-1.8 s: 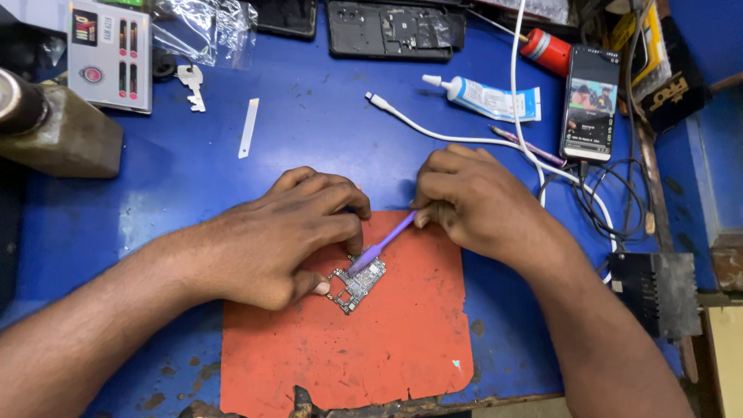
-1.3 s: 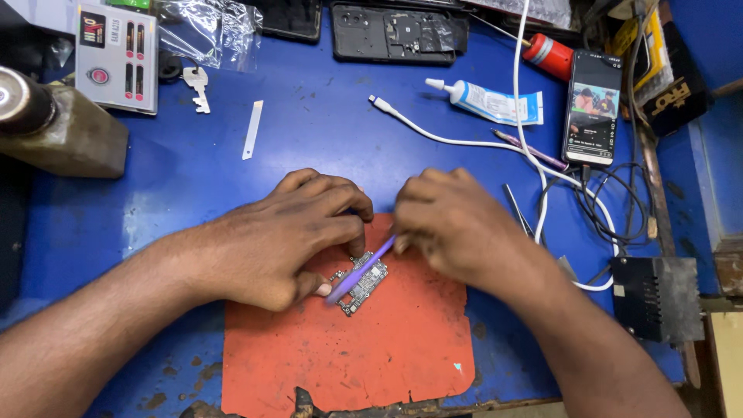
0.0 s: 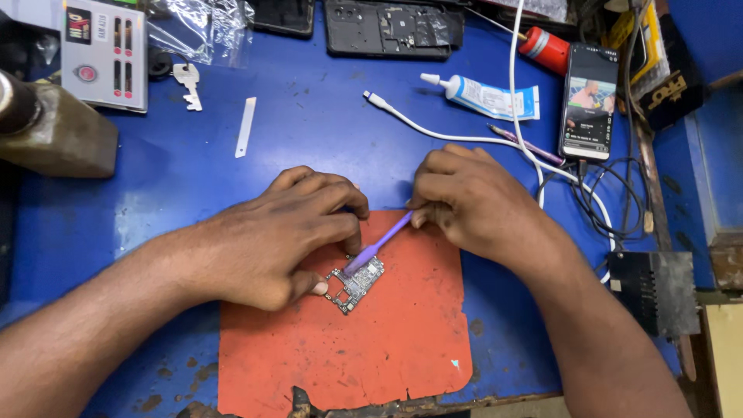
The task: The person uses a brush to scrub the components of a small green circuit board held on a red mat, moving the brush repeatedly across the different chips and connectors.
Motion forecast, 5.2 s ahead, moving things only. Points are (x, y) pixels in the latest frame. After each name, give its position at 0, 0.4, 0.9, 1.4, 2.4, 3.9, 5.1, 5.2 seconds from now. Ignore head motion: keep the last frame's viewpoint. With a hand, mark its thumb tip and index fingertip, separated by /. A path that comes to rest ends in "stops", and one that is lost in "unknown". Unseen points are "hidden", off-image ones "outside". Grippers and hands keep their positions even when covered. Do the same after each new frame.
purple toothbrush: (378, 245) (378, 245) (355, 275) (380, 246) (367, 266) (389, 242) (377, 267) (372, 277)
right hand: (412, 220)/(418, 212) (414, 220)/(417, 212) (399, 249)/(402, 243) (415, 222)/(420, 212) (413, 237)/(415, 229) (421, 215)/(426, 204) (419, 234)/(414, 232) (423, 245)/(416, 243)

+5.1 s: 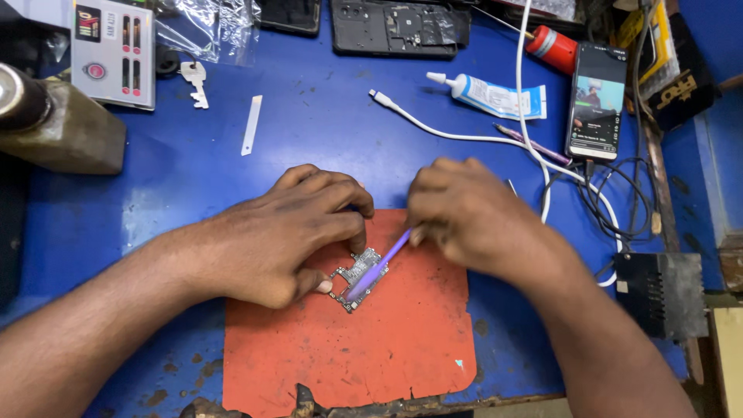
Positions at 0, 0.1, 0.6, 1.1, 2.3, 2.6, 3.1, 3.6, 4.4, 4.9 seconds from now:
purple toothbrush: (380, 266) (374, 276) (398, 247) (367, 280) (370, 252) (356, 269) (384, 235) (358, 268) (364, 264) (382, 241)
right hand: (421, 233)/(417, 231) (425, 244)/(418, 243) (432, 219)/(433, 208) (420, 247)/(413, 249) (410, 226)/(411, 216) (407, 238)/(402, 236) (420, 209)/(422, 206) (403, 240)/(405, 238) (415, 235)/(408, 237) (413, 220)/(420, 208)

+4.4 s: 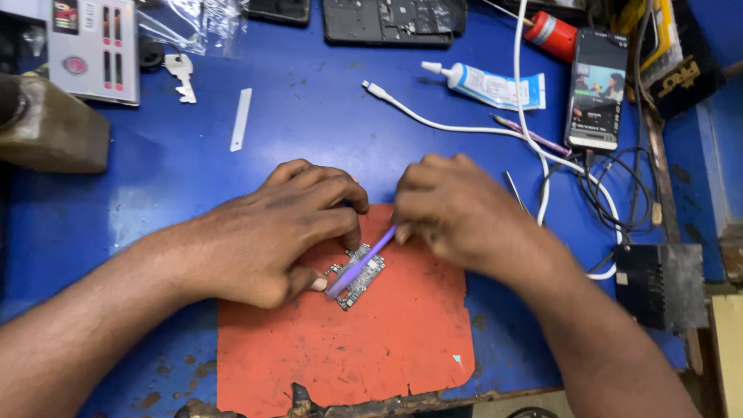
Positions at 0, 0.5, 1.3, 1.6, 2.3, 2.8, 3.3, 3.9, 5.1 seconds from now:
purple toothbrush: (362, 261) (380, 238) (360, 261) (373, 249) (373, 266) (388, 246) (370, 270) (391, 247) (354, 271)
left hand: (312, 288)/(345, 250) (315, 291)/(345, 252) (317, 296)/(345, 252) (322, 296)/(348, 251) (326, 296)/(354, 256) (311, 289)/(345, 248) (319, 292)/(348, 249) stops
right hand: (414, 232)/(406, 234) (412, 217)/(419, 204) (409, 233)/(406, 235) (422, 222)/(412, 220) (416, 230)/(412, 238) (430, 214)/(427, 211) (419, 237)/(410, 241) (429, 213)/(421, 207) (404, 240)/(399, 243)

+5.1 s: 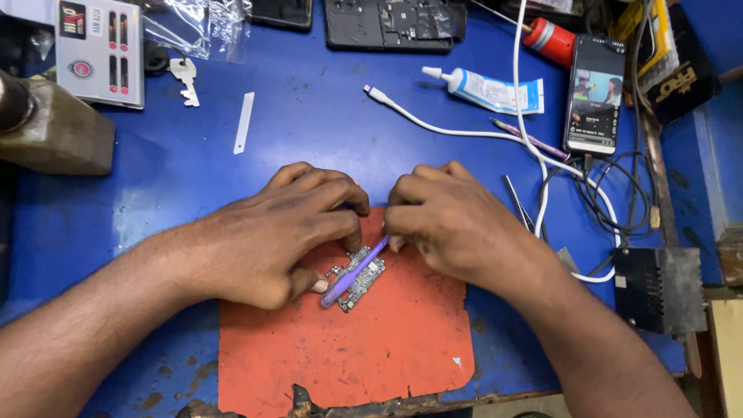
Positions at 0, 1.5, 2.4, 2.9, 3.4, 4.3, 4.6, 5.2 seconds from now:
purple toothbrush: (355, 272) (363, 259) (372, 258) (379, 263) (393, 251) (378, 271) (368, 293) (398, 250)
right hand: (406, 241)/(401, 243) (414, 229)/(401, 225) (425, 231)/(411, 232) (424, 231)/(413, 232) (430, 220)/(424, 220) (435, 240)/(421, 243) (417, 259)/(410, 258) (434, 218)/(429, 211)

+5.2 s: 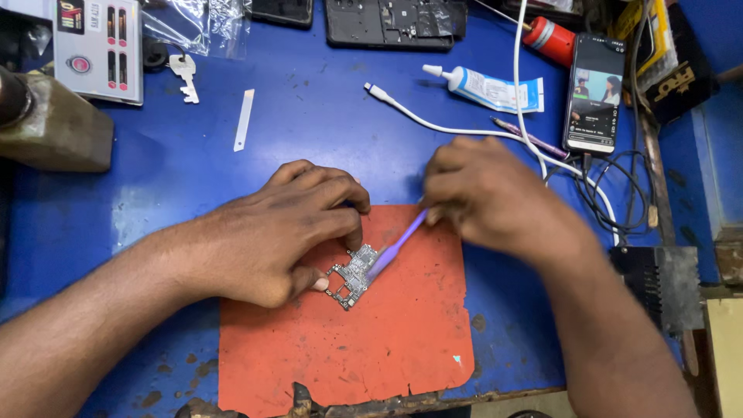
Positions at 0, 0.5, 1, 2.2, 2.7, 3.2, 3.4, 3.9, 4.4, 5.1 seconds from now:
purple toothbrush: (397, 245) (363, 262) (381, 236) (353, 269) (383, 234) (367, 267) (387, 241) (368, 276) (391, 247) (387, 255)
right hand: (433, 213)/(428, 206) (413, 232)/(405, 233) (421, 207)/(418, 204) (408, 236)/(402, 241) (421, 204)/(420, 201) (419, 233)/(411, 242) (422, 210)/(422, 207) (415, 239)/(411, 244) (432, 216)/(425, 210) (422, 223)/(416, 216)

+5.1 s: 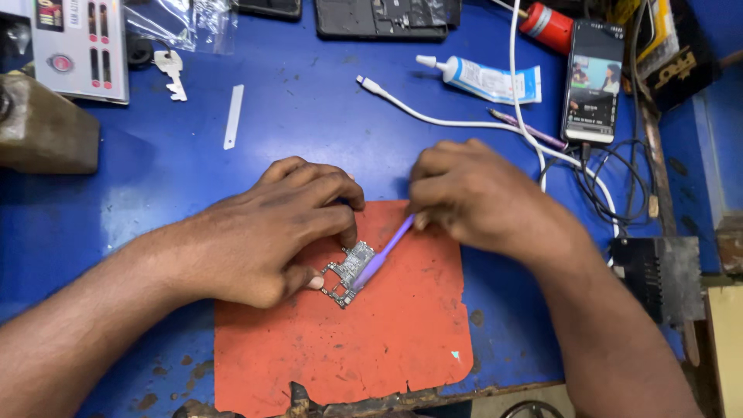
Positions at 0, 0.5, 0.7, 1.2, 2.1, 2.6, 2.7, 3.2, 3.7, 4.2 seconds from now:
purple toothbrush: (384, 252) (364, 249) (366, 249) (372, 241) (350, 266) (369, 242) (370, 240) (346, 269) (365, 248) (377, 235)
right hand: (420, 219)/(414, 212) (418, 219)/(408, 219) (418, 221)/(407, 223) (420, 209)/(412, 209) (405, 233)/(396, 238) (417, 209)/(411, 211) (413, 209)/(409, 207) (404, 235)/(395, 240) (411, 216)/(401, 212) (417, 206)/(413, 201)

